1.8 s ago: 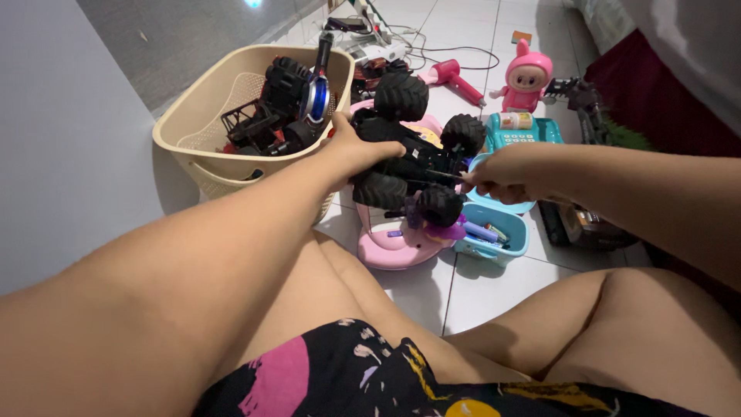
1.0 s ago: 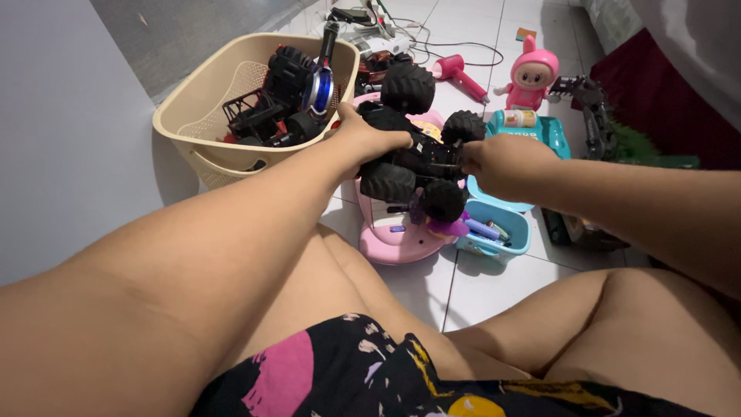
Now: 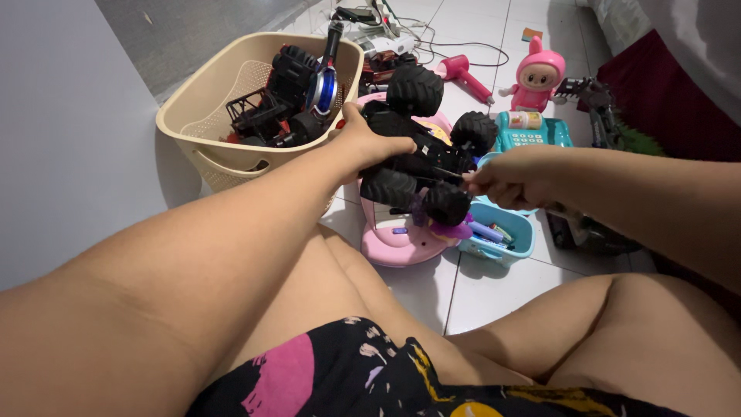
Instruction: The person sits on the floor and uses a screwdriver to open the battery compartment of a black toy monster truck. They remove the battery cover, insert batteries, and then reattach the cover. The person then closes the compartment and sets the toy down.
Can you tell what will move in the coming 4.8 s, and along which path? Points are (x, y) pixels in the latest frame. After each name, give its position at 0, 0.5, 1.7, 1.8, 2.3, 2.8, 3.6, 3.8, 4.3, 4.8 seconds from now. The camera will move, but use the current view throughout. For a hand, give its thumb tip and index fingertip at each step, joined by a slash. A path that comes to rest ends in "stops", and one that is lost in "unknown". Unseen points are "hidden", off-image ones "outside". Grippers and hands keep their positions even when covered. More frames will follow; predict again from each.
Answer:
black and purple toy monster truck: (421, 146) (419, 146) (421, 147) (421, 146) (427, 117) (435, 123) (505, 84) (515, 86) (539, 103) (501, 68)
long screwdriver with green handle: (459, 176) (453, 169) (548, 229) (555, 230) (555, 276) (496, 244) (455, 268) stops
left hand: (412, 151)/(351, 105) (411, 149)/(349, 109) (410, 152)/(351, 104) (409, 150)/(352, 103) (420, 125)/(375, 53) (429, 141)/(404, 55) (454, 139)/(518, 48) (466, 130)/(536, 38) (516, 142)/(554, 24) (488, 53)/(472, 99)
right hand: (459, 176)/(465, 191) (465, 178)/(472, 173) (466, 185)/(456, 187) (467, 184)/(455, 188) (503, 191)/(495, 197) (506, 191)/(499, 197) (530, 34)/(495, 125) (542, 10)/(499, 99) (553, 24)/(515, 73) (505, 26)/(511, 52)

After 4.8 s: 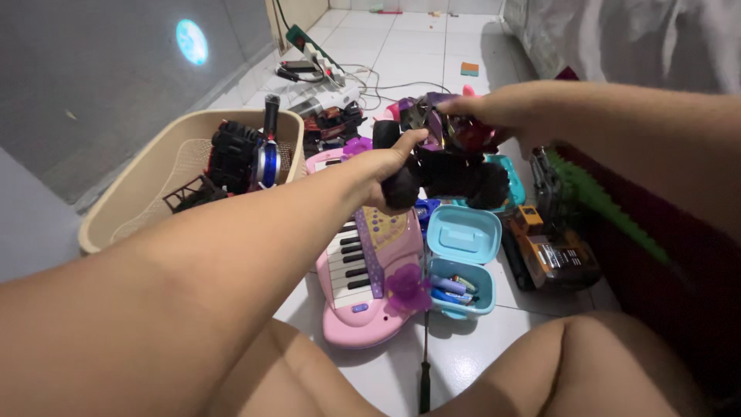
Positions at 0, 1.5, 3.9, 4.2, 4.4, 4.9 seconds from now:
black and purple toy monster truck: (443, 148) (438, 151) (448, 168) stops
pink toy hair dryer: (381, 302) (381, 302) hidden hidden hidden (398, 66)
left hand: (429, 130)/(422, 170) (426, 197)/(422, 182) (374, 163)/(357, 149) (375, 163)/(357, 113) (374, 159)/(360, 109) (389, 160)/(370, 128)
right hand: (441, 107)/(453, 124) (435, 142)/(445, 141) unknown

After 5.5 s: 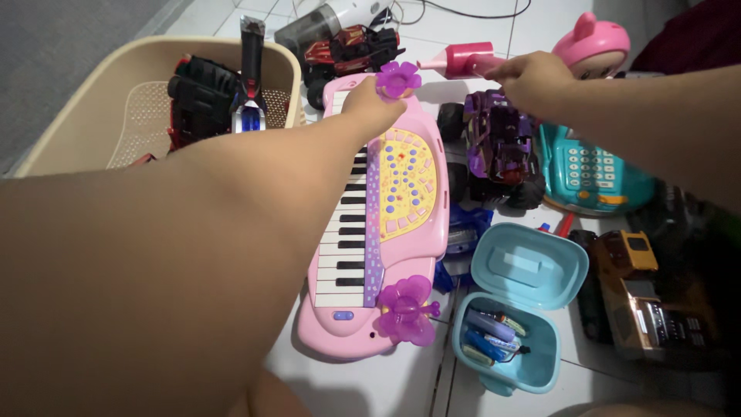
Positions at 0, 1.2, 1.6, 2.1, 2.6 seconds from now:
pink toy hair dryer: (471, 61) (583, 124) (595, 209) outside outside
left hand: (404, 106)/(384, 84) (472, 76)/(449, 76) (500, 172)/(483, 94) (539, 330)/(546, 231) (543, 232)/(520, 173)
right hand: (507, 83)/(487, 78) (715, 146)/(636, 112) outside/(696, 192) unknown

